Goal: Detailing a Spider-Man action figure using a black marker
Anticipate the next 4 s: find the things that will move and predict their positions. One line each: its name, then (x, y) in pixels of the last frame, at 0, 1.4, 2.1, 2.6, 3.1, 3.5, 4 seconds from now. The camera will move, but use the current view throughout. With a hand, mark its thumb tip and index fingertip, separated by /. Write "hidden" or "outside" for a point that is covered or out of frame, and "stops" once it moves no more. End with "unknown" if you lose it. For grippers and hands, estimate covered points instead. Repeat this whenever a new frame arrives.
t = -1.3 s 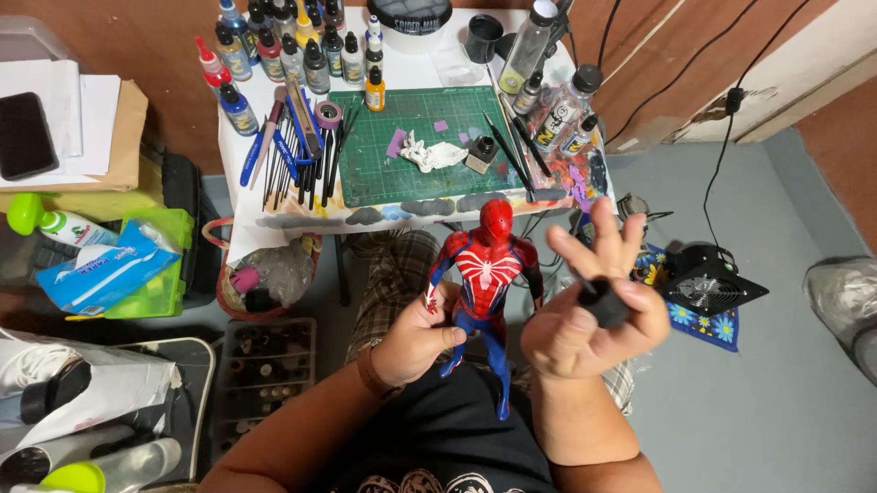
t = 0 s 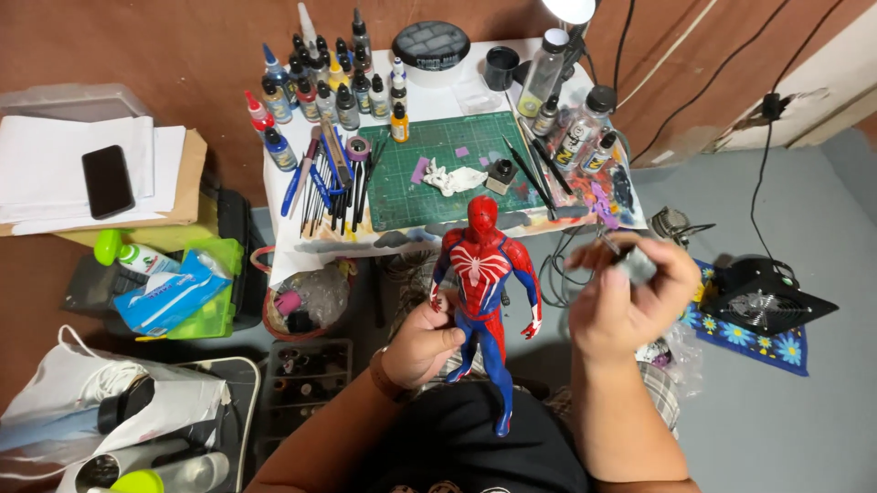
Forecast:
Spider-Man action figure: (481, 294) (509, 314) stops
black cap with thin applicator tip (marker): (633, 266) (573, 307) stops
left hand: (472, 334)/(475, 297) (495, 351)/(499, 315) stops
right hand: (617, 269)/(652, 249) (537, 304)/(579, 292) stops

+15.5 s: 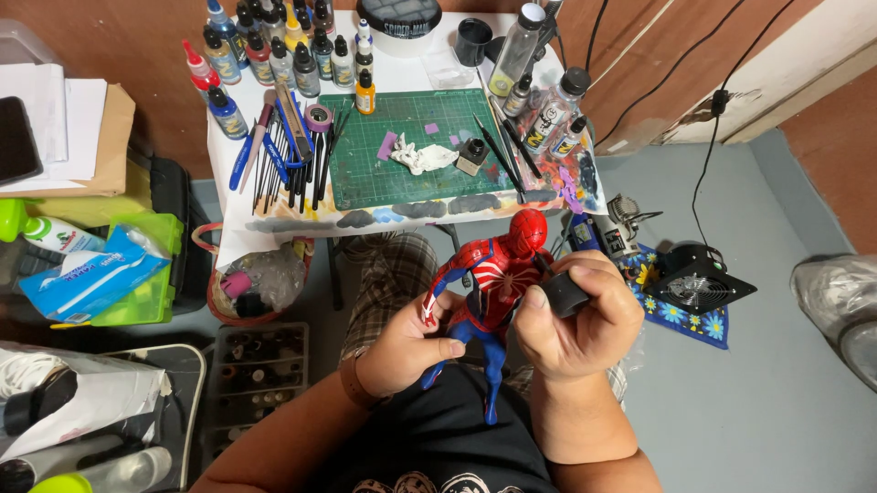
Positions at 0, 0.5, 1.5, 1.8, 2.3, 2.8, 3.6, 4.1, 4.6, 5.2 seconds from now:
black cap with thin applicator tip (marker): (565, 292) (568, 293) (565, 296) (567, 298) (565, 296) (585, 306) (575, 290) stops
right hand: (526, 285)/(569, 274) (529, 288)/(572, 275) (527, 288)/(569, 279) (528, 291)/(572, 279) (528, 290)/(571, 280) (551, 304)/(592, 287) (543, 285)/(585, 273) (540, 282)/(583, 273) (537, 286)/(582, 275) (536, 291)/(582, 279)

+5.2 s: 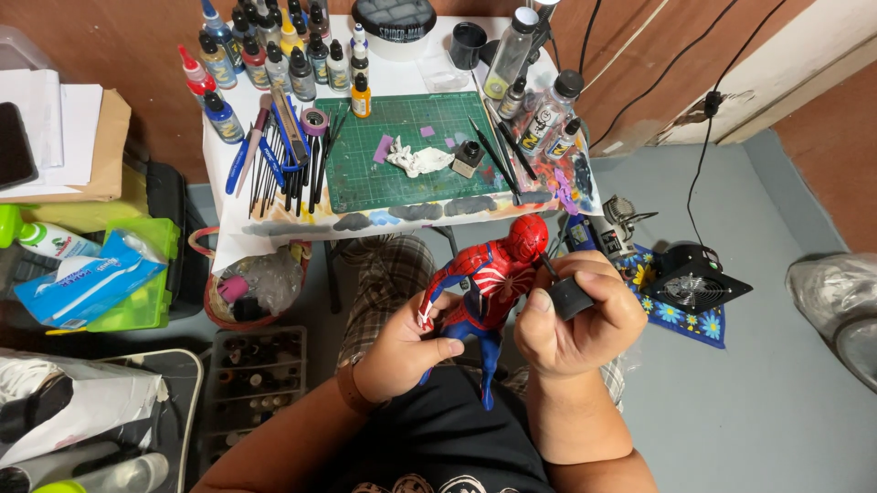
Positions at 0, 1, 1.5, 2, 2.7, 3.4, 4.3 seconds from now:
Spider-Man action figure: (485, 301) (486, 303) (486, 303) (487, 303) (489, 303) (472, 295) (479, 278)
black cap with thin applicator tip (marker): (570, 296) (580, 295) (578, 289) (578, 292) (575, 297) (572, 292) (577, 318)
left hand: (466, 345)/(458, 305) (462, 345)/(455, 312) (463, 344)/(454, 311) (461, 343)/(454, 308) (463, 345)/(455, 309) (460, 337)/(463, 299) (460, 312)/(462, 281)
right hand: (532, 292)/(576, 280) (549, 287)/(590, 279) (548, 282)/(589, 273) (543, 285)/(586, 275) (542, 291)/(583, 282) (541, 290)/(576, 279) (546, 320)/(588, 297)

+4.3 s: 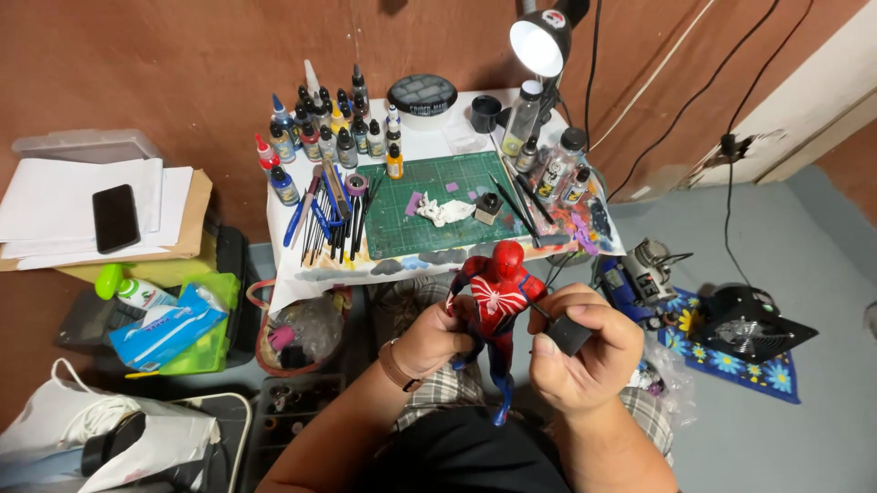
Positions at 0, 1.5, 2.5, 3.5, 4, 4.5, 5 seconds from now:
Spider-Man action figure: (496, 315) (504, 317) (504, 314) (506, 314) (512, 329) (515, 338) (513, 347)
black cap with thin applicator tip (marker): (567, 333) (556, 327) (567, 326) (580, 302) (585, 304) (578, 307) (572, 316)
left hand: (479, 346)/(480, 318) (484, 345)/(489, 313) (482, 344)/(488, 312) (489, 354)/(494, 322) (492, 381)/(494, 349) (491, 394)/(495, 362) (489, 401)/(490, 372)
right hand: (541, 336)/(575, 314) (524, 321)/(563, 312) (535, 322)/(573, 310) (552, 301)/(585, 285) (562, 305)/(595, 290) (554, 309)/(588, 292) (548, 316)/(580, 299)

